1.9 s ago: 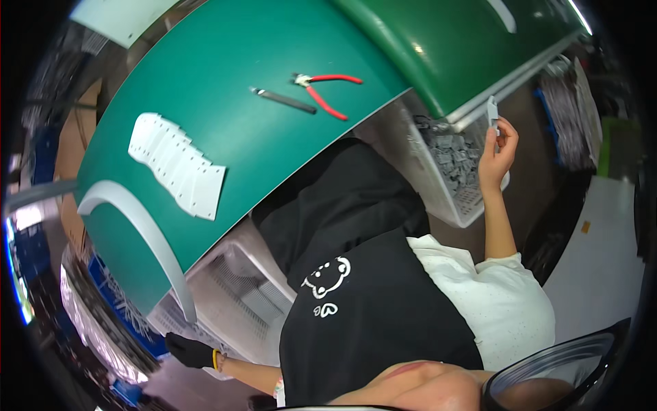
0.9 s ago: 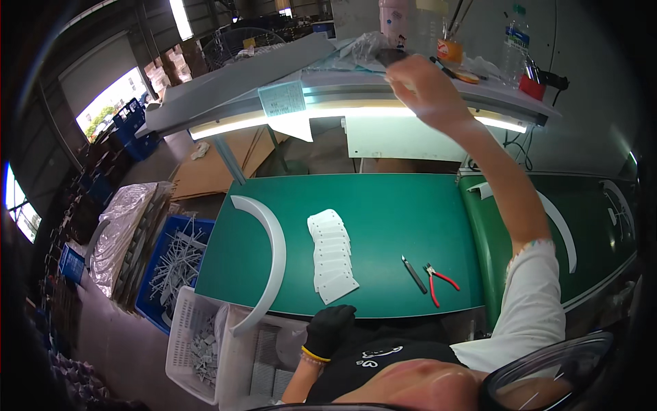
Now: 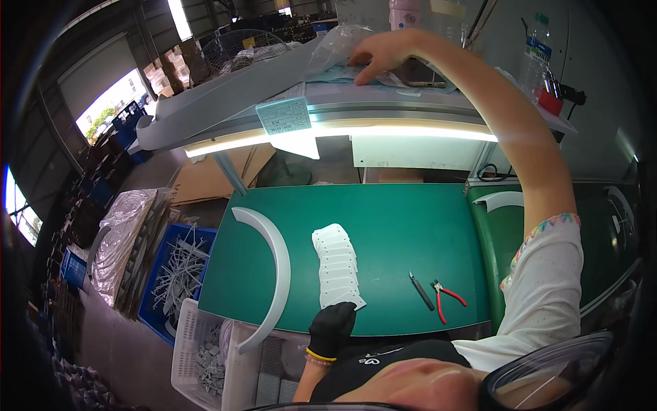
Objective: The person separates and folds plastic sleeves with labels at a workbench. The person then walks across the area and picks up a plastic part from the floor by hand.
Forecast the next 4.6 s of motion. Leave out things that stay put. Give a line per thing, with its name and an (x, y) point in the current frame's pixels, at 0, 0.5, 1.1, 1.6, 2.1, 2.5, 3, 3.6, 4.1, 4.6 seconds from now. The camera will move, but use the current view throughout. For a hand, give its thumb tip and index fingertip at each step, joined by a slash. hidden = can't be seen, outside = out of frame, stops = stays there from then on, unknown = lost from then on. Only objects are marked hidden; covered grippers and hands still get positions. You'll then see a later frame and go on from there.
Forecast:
printed label strip: hidden (372, 66) (383, 43) (398, 33) (379, 238) (368, 252) (338, 261) (336, 259) (343, 259) (337, 261)
bunch of light blue label backing strips: (339, 75) (339, 75) (339, 75) (339, 75) (339, 75) (339, 75) (339, 75) (339, 75) (339, 75) (354, 75)
black smartphone: (416, 75) (416, 75) (416, 75) (416, 75) (416, 75) (421, 75) (425, 74) (417, 50) (413, 65) hidden
clear plastic bag: (337, 48) (341, 47) (343, 43) (359, 48) stops
left hand: (353, 312)/(352, 308) (354, 312)/(353, 308) (353, 313)/(354, 308) (351, 314)/(354, 310) (370, 268)/(373, 247) (355, 253)/(354, 235) (340, 265)/(336, 245) (333, 260)/(327, 236) (339, 258)/(335, 237) (338, 262)/(331, 238)
right hand: (358, 85)/(357, 65) (382, 56)/(369, 47) (383, 16)/(377, 12) outside (400, 307)/(392, 299) (392, 79)/(402, 60) (403, 84)/(418, 59) (426, 62)/(424, 25) (428, 73)/(428, 43) (365, 107)/(364, 75)

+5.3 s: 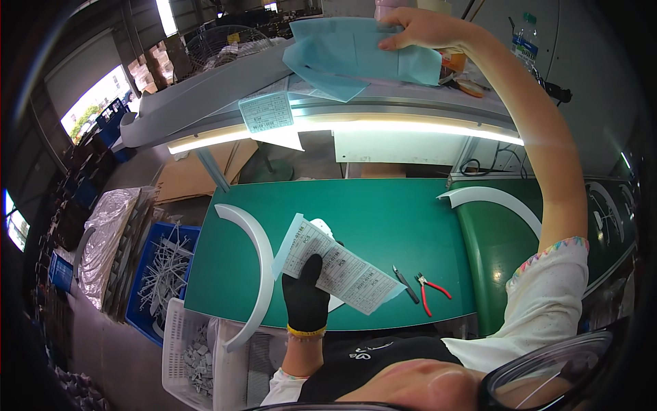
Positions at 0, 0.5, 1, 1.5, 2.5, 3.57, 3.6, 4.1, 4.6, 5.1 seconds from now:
printed label strip: (334, 267) (332, 265) (325, 262) (322, 252) (329, 251) (320, 66) (327, 64) (329, 63) (337, 71) (337, 72)
bunch of light blue label backing strips: (359, 53) (332, 79) (320, 78) (329, 71) (387, 73) (387, 73) (387, 73) (387, 73) (400, 74) (420, 34)
black smartphone: hidden hidden (416, 67) (417, 68) (419, 69) (439, 248) (437, 246) (441, 252) stops
left hand: (317, 258)/(312, 235) (316, 258)/(310, 239) (319, 258)/(310, 236) (322, 255)/(315, 236) (317, 250)/(314, 230) (309, 47)/(308, 38) (316, 40)/(316, 35) (325, 45)/(325, 42) (334, 60)/(332, 55) (334, 59)/(335, 61)
right hand: (380, 48)/(377, 38) (392, 79)/(363, 73) (343, 104)/(324, 81) (368, 74)/(357, 71) (415, 71)/(414, 46) (441, 261)/(450, 244) (437, 259)/(448, 243) (431, 224)/(432, 219) (440, 77)/(414, 62) (425, 21)/(420, 17)

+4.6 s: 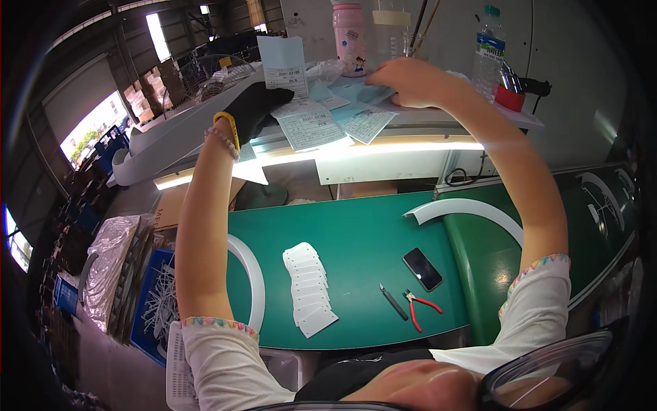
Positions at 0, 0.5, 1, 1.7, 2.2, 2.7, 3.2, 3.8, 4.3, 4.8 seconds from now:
printed label strip: (298, 103) (297, 104) (296, 104) (297, 102) (267, 101) (263, 100) (274, 100) (282, 94) (238, 105) (329, 277)
bunch of light blue label backing strips: (359, 97) (378, 52) (370, 50) (352, 85) (333, 103) (331, 82) (342, 71) (338, 116) (325, 69) (435, 84)
left hand: (291, 94)/(293, 87) (291, 92)/(295, 93) (288, 93)/(291, 93) (289, 95)/(290, 92) (265, 86)/(276, 80) (255, 83)/(269, 72) (266, 84)/(276, 79) (281, 93)/(286, 83) (228, 94)/(241, 82) (332, 267)/(340, 256)
right hand: (401, 94)/(374, 82) (381, 38)/(378, 33) (380, 24)/(375, 26) (376, 79)/(366, 72) (350, 113)/(335, 93) (338, 87)/(345, 78) (363, 57)/(370, 50) (366, 134)/(334, 110) (355, 42)/(359, 39) (476, 72)/(474, 68)

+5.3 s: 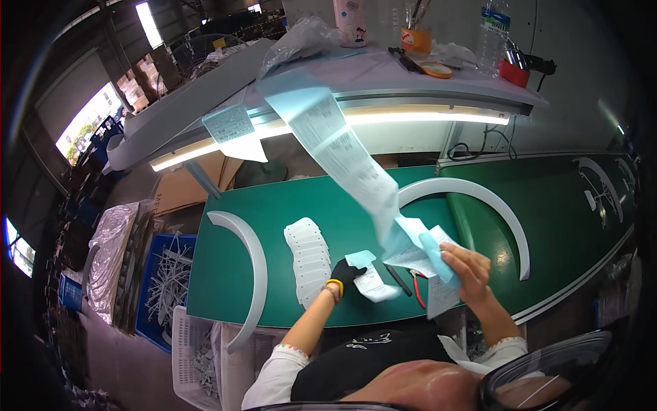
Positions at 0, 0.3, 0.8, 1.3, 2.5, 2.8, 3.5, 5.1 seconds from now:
printed label strip: (372, 279) (393, 297) (393, 297) (393, 297) (386, 295) (375, 302) (357, 292) (378, 296)
bunch of light blue label backing strips: (416, 241) (417, 252) (408, 266) (410, 270) (400, 264) (395, 268) (371, 262) (376, 276)
left hand: (365, 268)/(364, 260) (359, 274)/(342, 248) (367, 286)/(367, 269) (375, 290)/(374, 276) (376, 281)/(375, 271) (374, 273)/(377, 276) (360, 269)/(364, 271) (383, 280)/(384, 270)
right hand: (447, 266)/(447, 253) (415, 282)/(409, 274) (405, 289)/(396, 280) (407, 288)/(400, 280) (404, 285)/(398, 278) (391, 293)/(388, 287) (405, 313)/(405, 302) (421, 385)/(419, 373)

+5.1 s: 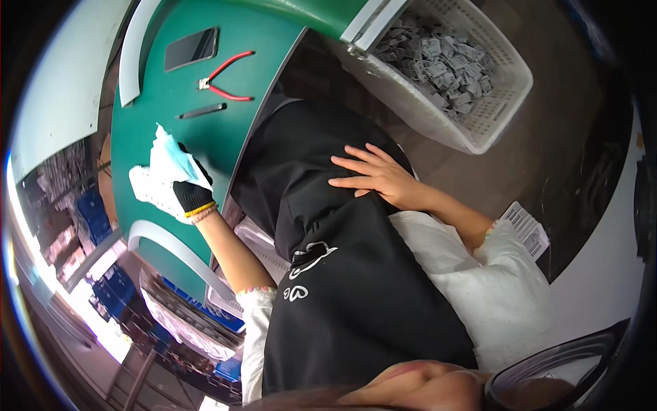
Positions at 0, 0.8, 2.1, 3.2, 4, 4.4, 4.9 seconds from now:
printed label strip: (190, 173) (253, 190) hidden (268, 201) (260, 198) (252, 204) (253, 216)
bunch of light blue label backing strips: (172, 159) (221, 162) (231, 171) (240, 165) (233, 146) (219, 176) (228, 169)
left hand: (180, 153)/(174, 142) (211, 174)/(211, 161) (220, 183)/(225, 173) (222, 178)/(223, 163) (205, 190)/(211, 176) (197, 201)/(204, 183) (218, 196)/(210, 187)
right hand: (360, 191)/(336, 184) (237, 147)/(216, 129) (217, 150)/(213, 140) (227, 141)/(235, 135) (259, 60)/(248, 68) (221, 52)/(223, 61) (213, 179)/(230, 175)

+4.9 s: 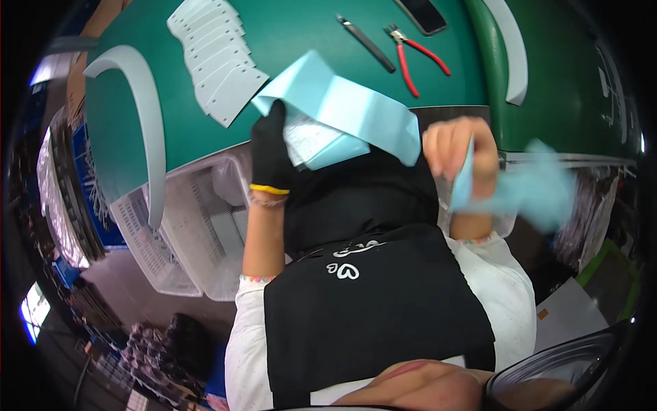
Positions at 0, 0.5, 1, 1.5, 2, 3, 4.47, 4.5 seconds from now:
printed label strip: (321, 177) (320, 194) (332, 159) (329, 145) (319, 154) (338, 172) (398, 207) (400, 207)
bunch of light blue label backing strips: (334, 111) (354, 151) (382, 133) (415, 178) (519, 159) (453, 224) (420, 161) (426, 156)
left hand: (291, 120)/(286, 101) (333, 125)/(337, 130) (333, 136)/(340, 114) (331, 145)/(309, 103) (289, 111)/(296, 101) (299, 148)/(300, 119) (400, 174)/(399, 151) (402, 177)/(401, 149)
right hand: (459, 163)/(459, 172) (361, 128)/(367, 118) (371, 123)/(358, 114) (457, 178)/(449, 176) (519, 118)/(523, 127) (439, 171)/(441, 159) (438, 111)/(434, 94) (441, 109)/(438, 90)

